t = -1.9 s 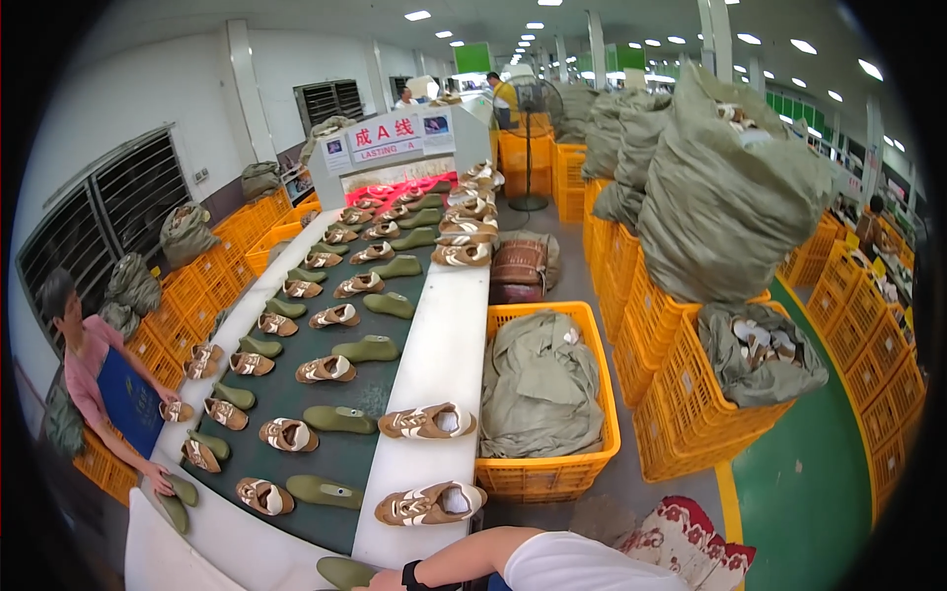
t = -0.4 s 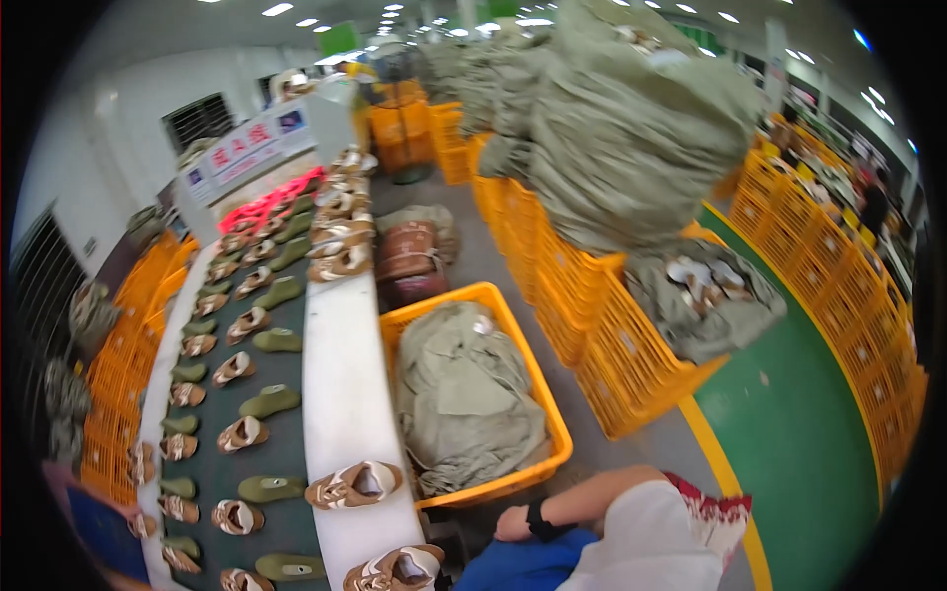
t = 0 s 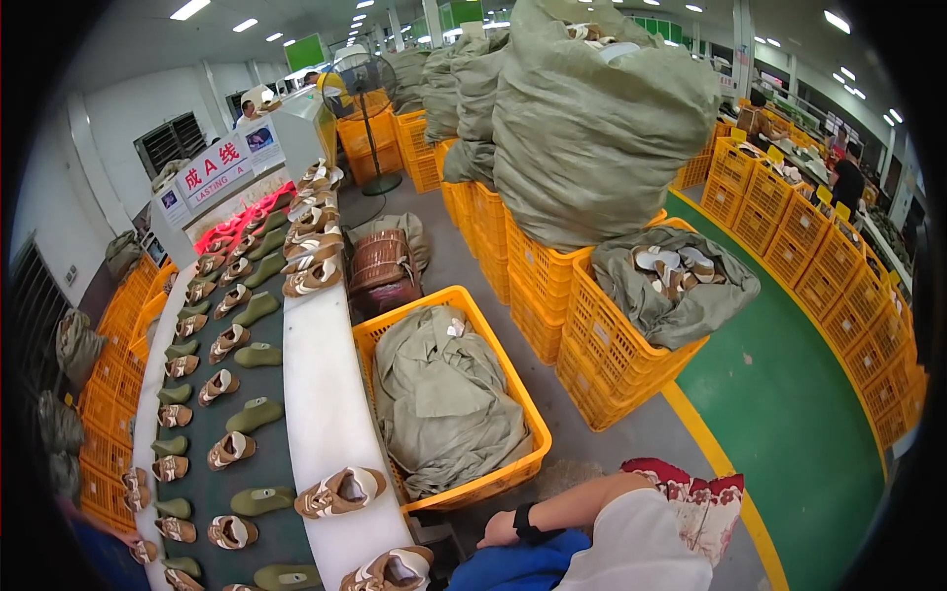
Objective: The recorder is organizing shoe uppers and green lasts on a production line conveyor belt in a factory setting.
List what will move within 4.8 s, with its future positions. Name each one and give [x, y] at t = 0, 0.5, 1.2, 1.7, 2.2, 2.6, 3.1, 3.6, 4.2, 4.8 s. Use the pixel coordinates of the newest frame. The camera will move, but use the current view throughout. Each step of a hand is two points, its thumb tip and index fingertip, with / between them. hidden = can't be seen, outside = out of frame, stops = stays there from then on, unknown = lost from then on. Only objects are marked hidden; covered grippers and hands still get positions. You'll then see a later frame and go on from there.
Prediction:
right hand: [496, 545]/[478, 547] [518, 549]/[504, 550] [517, 567]/[542, 555] [500, 577]/[521, 567] [493, 572]/[507, 558] [493, 572]/[506, 555] [494, 573]/[509, 557] [491, 576]/[508, 557] [499, 569]/[508, 554] [498, 569]/[507, 554]

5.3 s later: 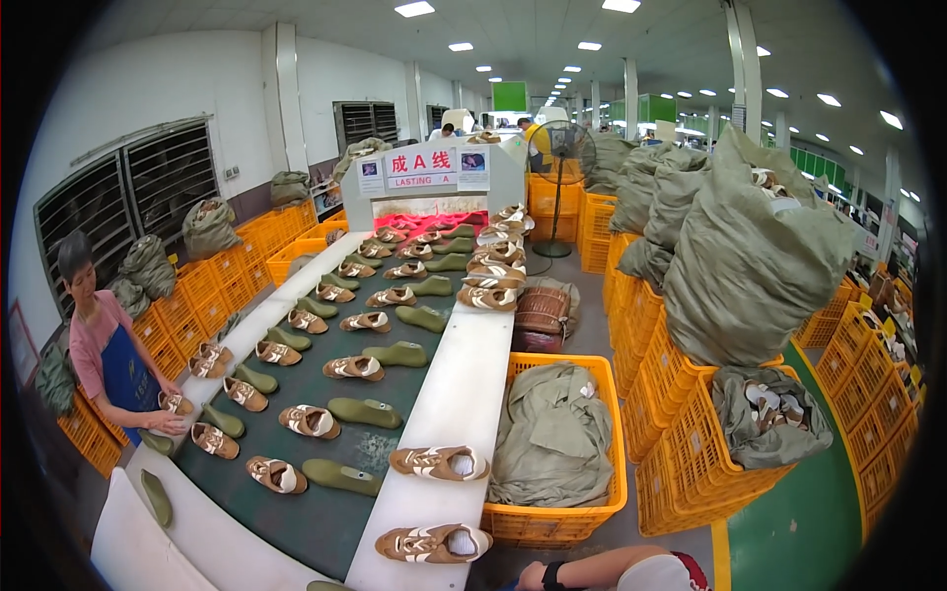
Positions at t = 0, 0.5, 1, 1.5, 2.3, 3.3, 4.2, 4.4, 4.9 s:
green shoe last: [329, 587] [329, 587] [329, 587] [329, 587] [284, 527] [288, 518] stops
brown and white shoe upper: [432, 544] [432, 544] [432, 544] [432, 544] [432, 544] [420, 549] [239, 520] [245, 523] [237, 516]
right hand: [516, 590]/[525, 587] [516, 590]/[525, 587] [526, 586]/[540, 580] outside [318, 546]/[316, 545] [493, 554]/[473, 542] [273, 534]/[278, 528] [259, 535]/[263, 526] [291, 558]/[274, 553]

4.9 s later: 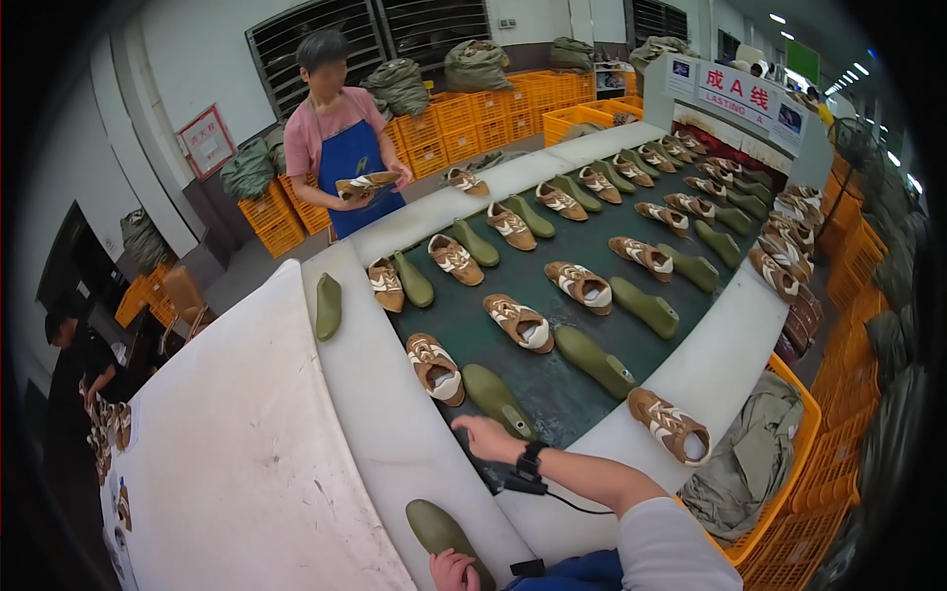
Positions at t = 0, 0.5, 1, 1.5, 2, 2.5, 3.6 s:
left hand: [470, 566]/[472, 561] [469, 569]/[467, 562] outside outside outside outside/[478, 590] [434, 584]/[454, 585]
right hand: [468, 440]/[453, 426] [544, 504]/[528, 479] outside outside outside outside/[458, 581] [467, 585]/[445, 573]

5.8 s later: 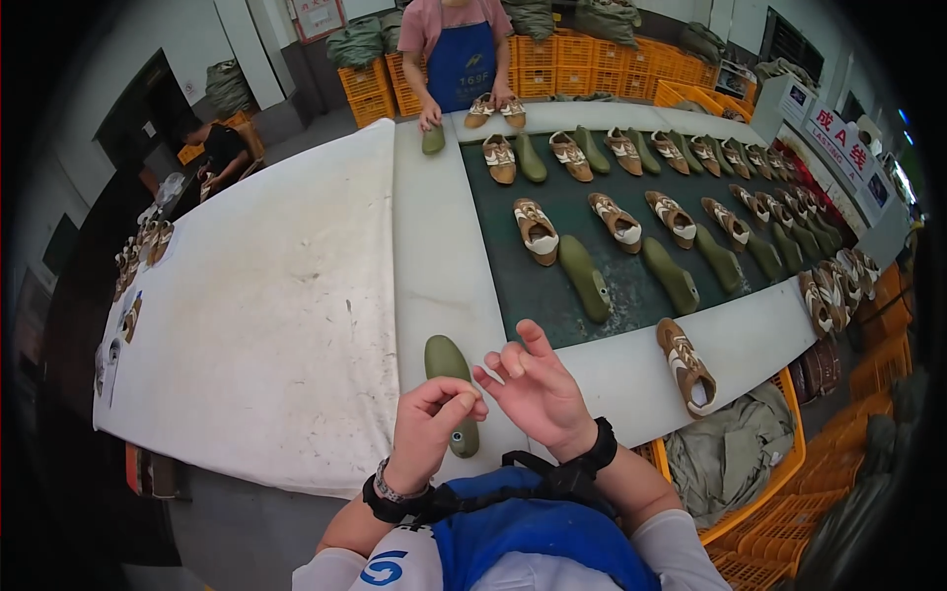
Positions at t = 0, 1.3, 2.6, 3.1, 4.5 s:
green shoe last: [450, 381] [450, 381] [450, 381] [450, 381] [507, 292]
left hand: [467, 394]/[475, 395] [452, 396]/[466, 398] [421, 397]/[422, 417] [436, 388]/[459, 389] [387, 413]/[391, 420]
right hand: [527, 360]/[525, 323] [471, 389]/[464, 361] [493, 363]/[489, 320] [464, 369]/[458, 334] [504, 318]/[503, 313]

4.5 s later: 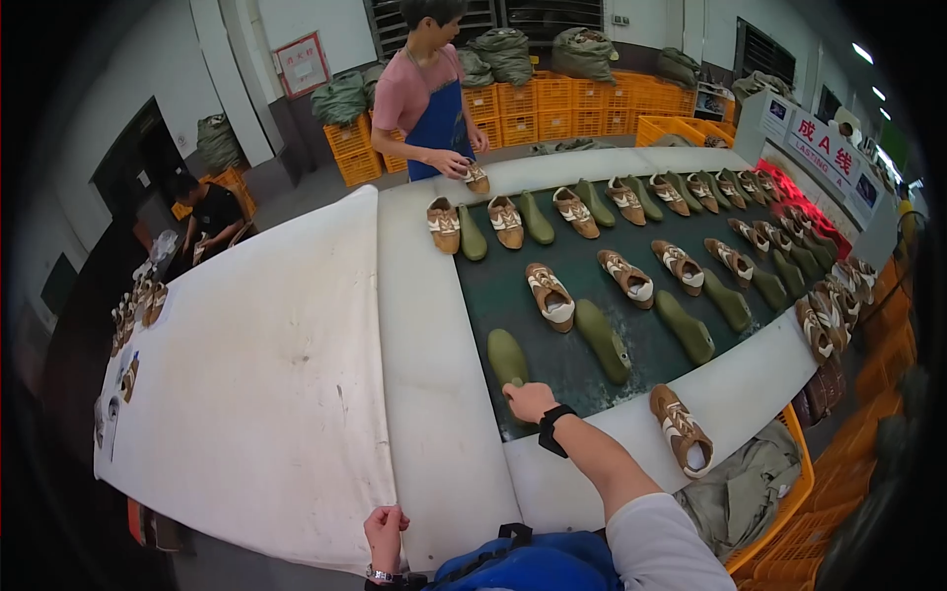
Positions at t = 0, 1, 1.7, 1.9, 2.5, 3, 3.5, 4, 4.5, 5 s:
brown and white shoe upper: [681, 430] [646, 436] [458, 489] [458, 434] [467, 312] [451, 330] stops
left hand: [396, 507]/[401, 512] [464, 511]/[459, 490] [377, 455]/[399, 456] [375, 471]/[386, 470] [402, 521]/[401, 517] [404, 512]/[399, 501] outside unknown
right hand: [510, 398]/[508, 393] [637, 481]/[651, 470] [542, 458]/[516, 476] [513, 448]/[511, 445] [481, 342]/[478, 334] [520, 441]/[511, 428] [535, 478]/[521, 452] [532, 477]/[518, 450] unknown

